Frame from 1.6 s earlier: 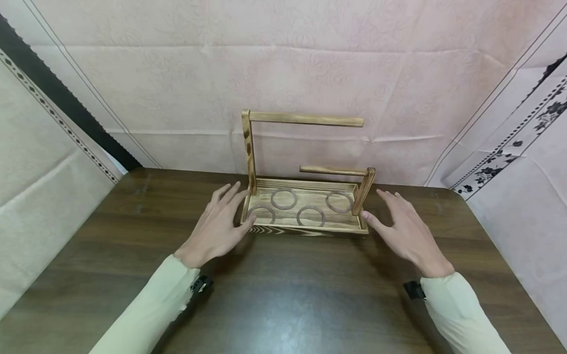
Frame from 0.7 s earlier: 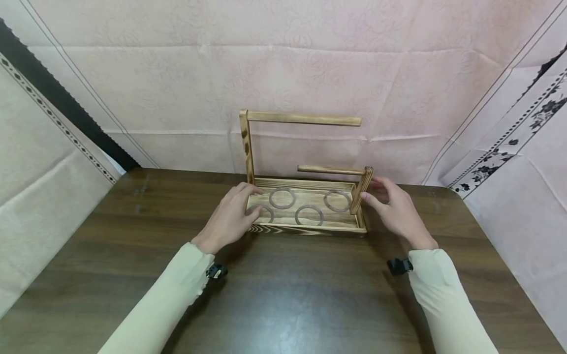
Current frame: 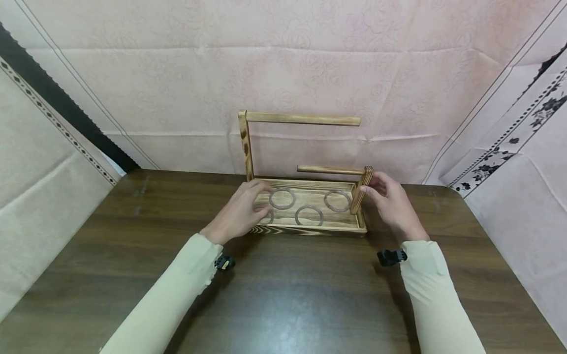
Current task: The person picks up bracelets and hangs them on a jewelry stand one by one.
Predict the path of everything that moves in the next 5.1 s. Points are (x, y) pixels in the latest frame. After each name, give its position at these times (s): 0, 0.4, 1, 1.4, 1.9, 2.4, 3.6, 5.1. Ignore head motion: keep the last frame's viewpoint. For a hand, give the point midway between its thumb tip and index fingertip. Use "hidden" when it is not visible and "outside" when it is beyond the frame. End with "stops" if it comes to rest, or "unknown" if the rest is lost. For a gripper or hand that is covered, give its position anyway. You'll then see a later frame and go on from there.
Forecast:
left hand: (272, 200) (276, 197) (284, 199) (287, 202) (291, 204) (298, 201) (321, 196) (344, 202)

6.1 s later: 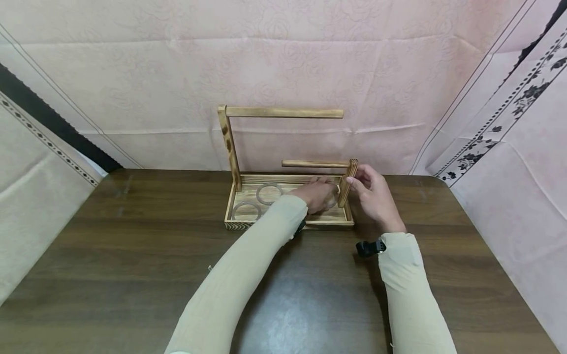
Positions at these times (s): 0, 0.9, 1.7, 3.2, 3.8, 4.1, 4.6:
translucent pale purple bangle: (328, 196) (326, 197) (322, 197) (304, 196) (295, 193) (293, 193) (286, 190)
left hand: (332, 199) (331, 197) (329, 199) (311, 200) (303, 195) (300, 195) (293, 194)

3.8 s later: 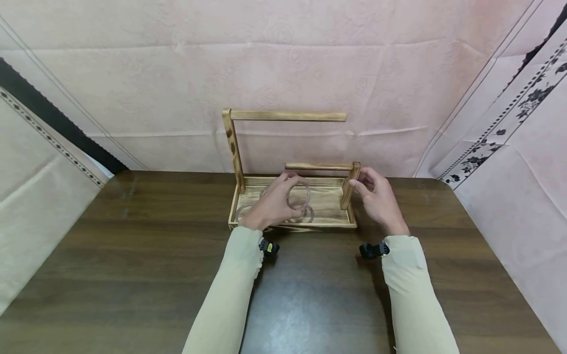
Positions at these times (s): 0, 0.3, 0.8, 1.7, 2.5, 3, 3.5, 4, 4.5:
translucent pale purple bangle: (298, 196) (296, 195) (290, 192) (283, 186) (280, 182) (279, 181) (277, 179) (277, 176) (276, 173)
left hand: (306, 197) (303, 198) (296, 196) (290, 188) (285, 181) (284, 178) (281, 177) (281, 175) (277, 171)

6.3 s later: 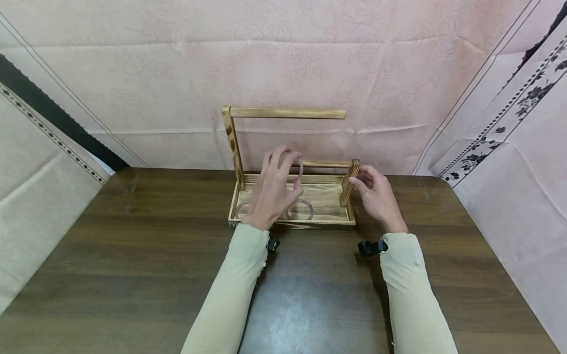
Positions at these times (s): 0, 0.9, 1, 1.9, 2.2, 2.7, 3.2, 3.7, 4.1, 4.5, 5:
translucent pale purple bangle: (293, 167) (299, 168) (301, 169) (315, 173) (318, 173) (325, 173) (333, 173) stops
left hand: (296, 168) (303, 172) (305, 172) (317, 177) (321, 178) (329, 177) (337, 176) (341, 174) (340, 174) (333, 177) (322, 183)

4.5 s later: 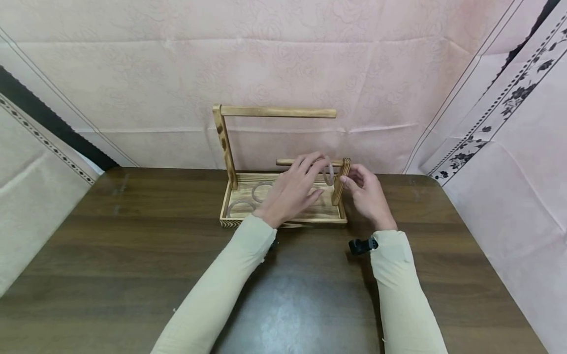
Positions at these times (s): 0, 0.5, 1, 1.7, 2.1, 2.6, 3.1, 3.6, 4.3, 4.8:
left hand: (324, 176) (314, 182) (309, 190) (301, 202) (302, 209) (302, 215) (298, 214) (296, 213) (296, 214) (300, 207)

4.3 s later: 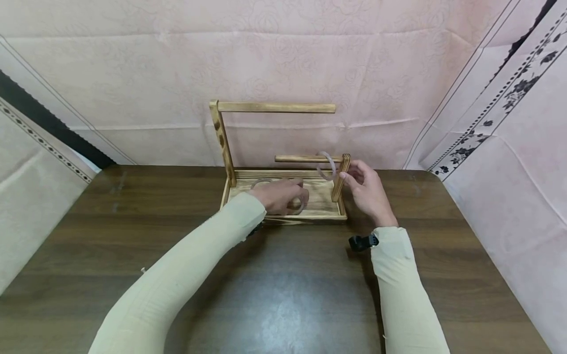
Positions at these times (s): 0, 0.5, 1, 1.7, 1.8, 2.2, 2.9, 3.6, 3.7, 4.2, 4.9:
translucent pale purple bangle: (296, 202) (294, 200) (296, 199) (300, 198) (300, 198) (299, 196) (289, 196) (282, 195) (281, 194) (273, 190) (262, 181)
left hand: (295, 211) (299, 204) (303, 201) (306, 201) (306, 200) (305, 200) (298, 196) (289, 195) (287, 194) (277, 191) (270, 181)

